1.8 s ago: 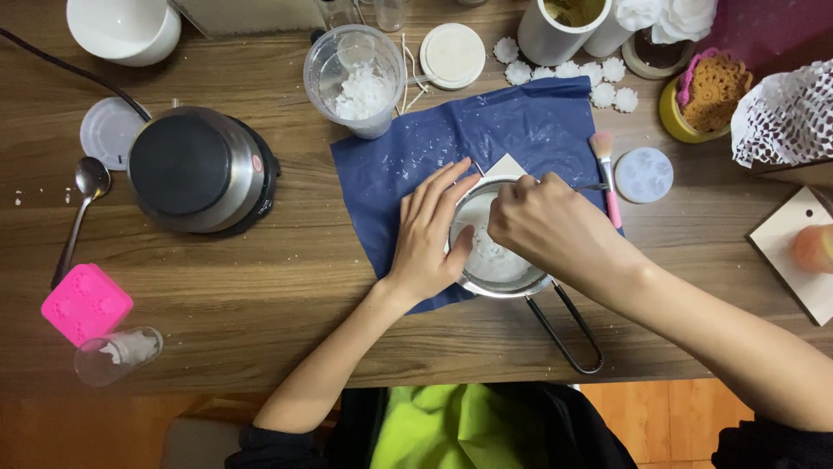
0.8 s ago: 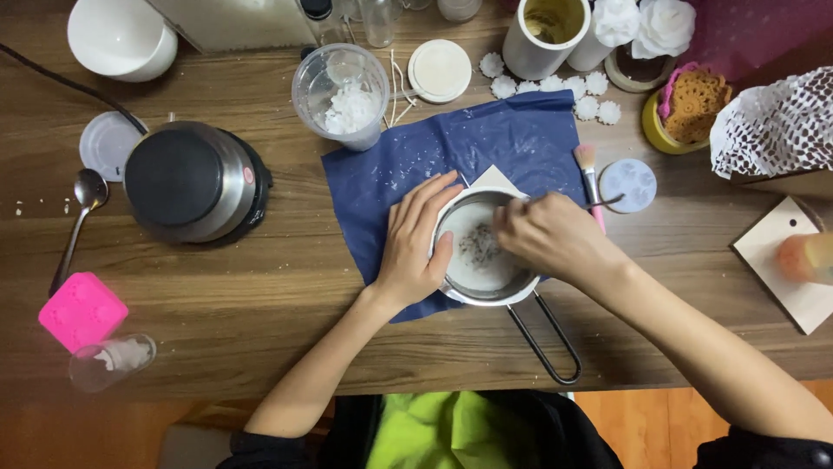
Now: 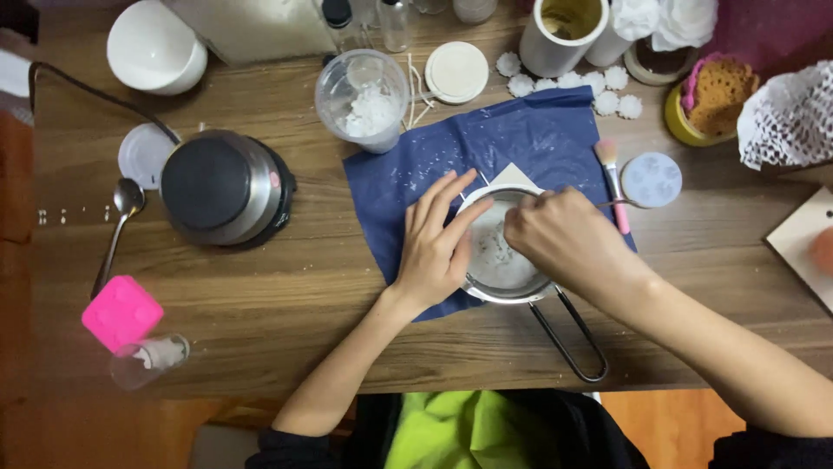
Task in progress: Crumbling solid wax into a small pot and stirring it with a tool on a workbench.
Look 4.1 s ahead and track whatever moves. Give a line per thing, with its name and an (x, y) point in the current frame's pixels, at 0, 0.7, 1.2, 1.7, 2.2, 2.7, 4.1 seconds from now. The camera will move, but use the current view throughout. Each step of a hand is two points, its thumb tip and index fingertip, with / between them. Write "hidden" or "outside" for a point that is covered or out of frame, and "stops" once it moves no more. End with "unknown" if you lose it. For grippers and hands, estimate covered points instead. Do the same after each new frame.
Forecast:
thin metal stirring tool: (570, 211) (584, 217) (540, 216) (568, 209) (533, 221) (540, 223) (597, 219)
left hand: (466, 231)/(491, 201) (483, 235)/(498, 229) (476, 235)/(492, 232) (477, 234)/(500, 214) (480, 235)/(501, 211) stops
right hand: (542, 222)/(531, 226) (552, 232)/(543, 230) (516, 222)/(513, 228) (535, 217)/(528, 222) (533, 237)/(525, 235) (539, 240)/(530, 242) (573, 226)/(560, 225)

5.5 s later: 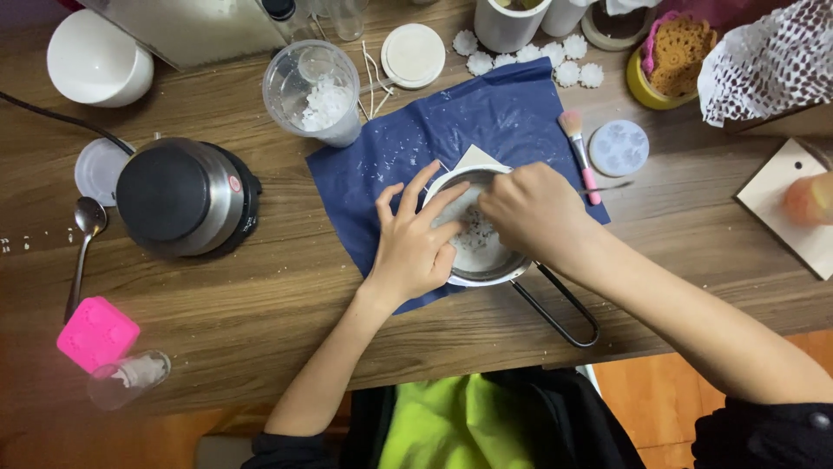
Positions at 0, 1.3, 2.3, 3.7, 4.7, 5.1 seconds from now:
thin metal stirring tool: (557, 198) (572, 202) (556, 163) (576, 199) (535, 176) (507, 167)
left hand: (441, 245)/(458, 237) (438, 238)/(436, 184) (437, 249)/(451, 170) (438, 246)/(441, 177) (433, 247)/(442, 170) (430, 246)/(446, 171)
right hand: (512, 211)/(510, 215) (574, 193)/(559, 193) (553, 182)/(550, 189) (554, 213)/(521, 203) (529, 188)/(528, 207) (498, 176)/(506, 206)

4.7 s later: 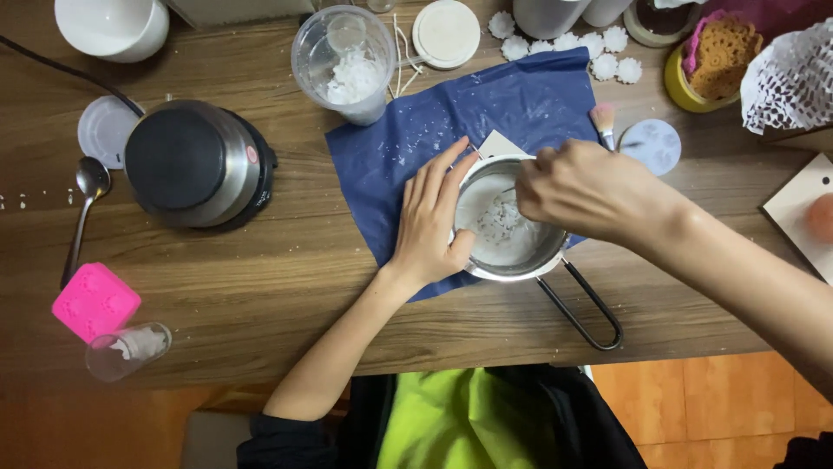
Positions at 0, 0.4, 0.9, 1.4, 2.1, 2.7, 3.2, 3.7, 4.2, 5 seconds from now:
thin metal stirring tool: (573, 168) (544, 157) (557, 149) (576, 162) (581, 207) (578, 212) (578, 212) (574, 210) (548, 199) (543, 172)
left hand: (458, 235)/(477, 154) (455, 234)/(481, 156) (458, 234)/(481, 156) (460, 233)/(481, 159) (461, 237)/(473, 158) (484, 221)/(494, 198) (497, 215)/(495, 215) (500, 221)/(496, 215) (473, 207)/(480, 211) (475, 217)/(471, 224)
right hand: (565, 180)/(561, 201) (533, 165)/(540, 197) (546, 173)/(544, 193) (544, 185)/(545, 196) (540, 219)/(544, 215) (560, 218)/(567, 216) (548, 215)/(540, 210) (544, 216)/(542, 207) (559, 196)/(567, 186) (621, 134)/(593, 148)

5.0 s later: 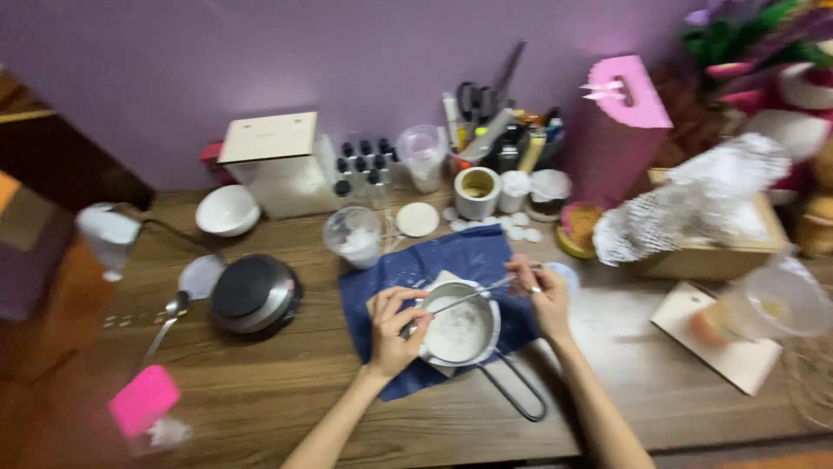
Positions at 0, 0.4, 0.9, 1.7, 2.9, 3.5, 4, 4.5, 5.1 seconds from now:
thin metal stirring tool: (479, 292) (498, 299) (490, 281) hidden hidden hidden hidden hidden hidden
left hand: (429, 315)/(428, 321) (467, 312)/(460, 315) (475, 249)/(485, 227) (501, 264)/(505, 252) (491, 258)/(500, 256) (496, 260)/(498, 263) (502, 259)/(507, 261) stops
right hand: (519, 266)/(508, 276) (534, 245)/(497, 265) (510, 232)/(499, 272) (480, 263)/(476, 295) (480, 265)/(477, 298) (485, 275)/(478, 303) (495, 270)/(487, 296) stops

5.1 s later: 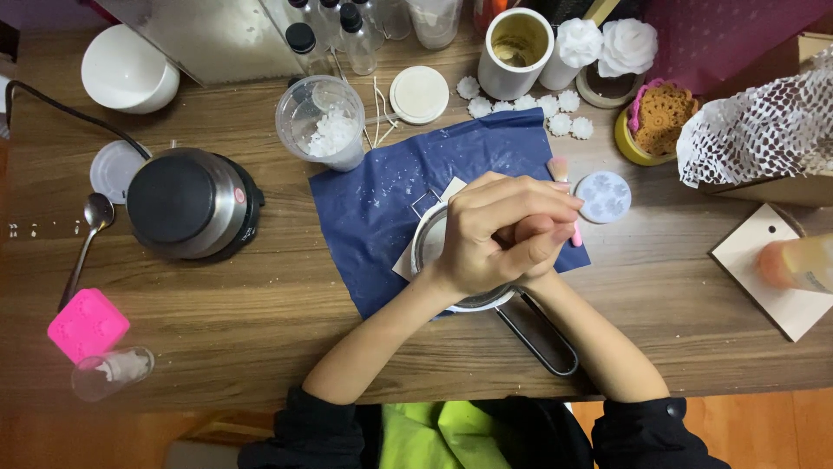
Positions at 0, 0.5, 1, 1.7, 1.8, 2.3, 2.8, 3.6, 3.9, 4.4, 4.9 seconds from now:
thin metal stirring tool: hidden hidden hidden (486, 240) (485, 243) (484, 249) (477, 281) (509, 245) (508, 247) (503, 221) (492, 227)
left hand: (571, 229)/(577, 223) (553, 210)/(560, 210) (545, 210)/(553, 202) (502, 215)/(519, 202) (487, 224)/(516, 201) (465, 168)/(494, 163) (465, 212)/(441, 217) (490, 222)/(542, 216) (474, 214)/(515, 212) unknown
right hand: (532, 201)/(511, 226) (521, 193)/(499, 218) (499, 195)/(492, 225) (468, 206)/(469, 230) (462, 211)/(470, 233) (467, 210)/(469, 247) (520, 314)/(487, 313) (534, 221)/(507, 238) (535, 227)/(499, 245) (524, 212)/(508, 215) (519, 203)/(500, 226)

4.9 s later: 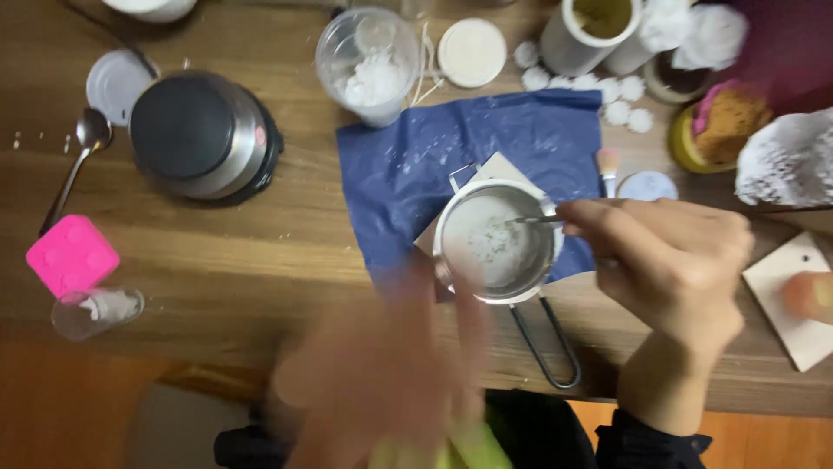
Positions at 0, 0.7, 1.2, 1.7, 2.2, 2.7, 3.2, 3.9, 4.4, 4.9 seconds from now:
thin metal stirring tool: (560, 219) (561, 237) (551, 240) (548, 240) (551, 240) (558, 242) (572, 242) (561, 252) (552, 244) (562, 245)
right hand: (599, 197)/(569, 219) (558, 215)/(547, 227) (553, 225)/(542, 228) (556, 231)/(544, 237) (559, 229)/(554, 239) (567, 228)/(559, 243) (587, 229)/(572, 244) (610, 240)/(588, 263) (597, 240)/(573, 253) (595, 243)/(582, 254)

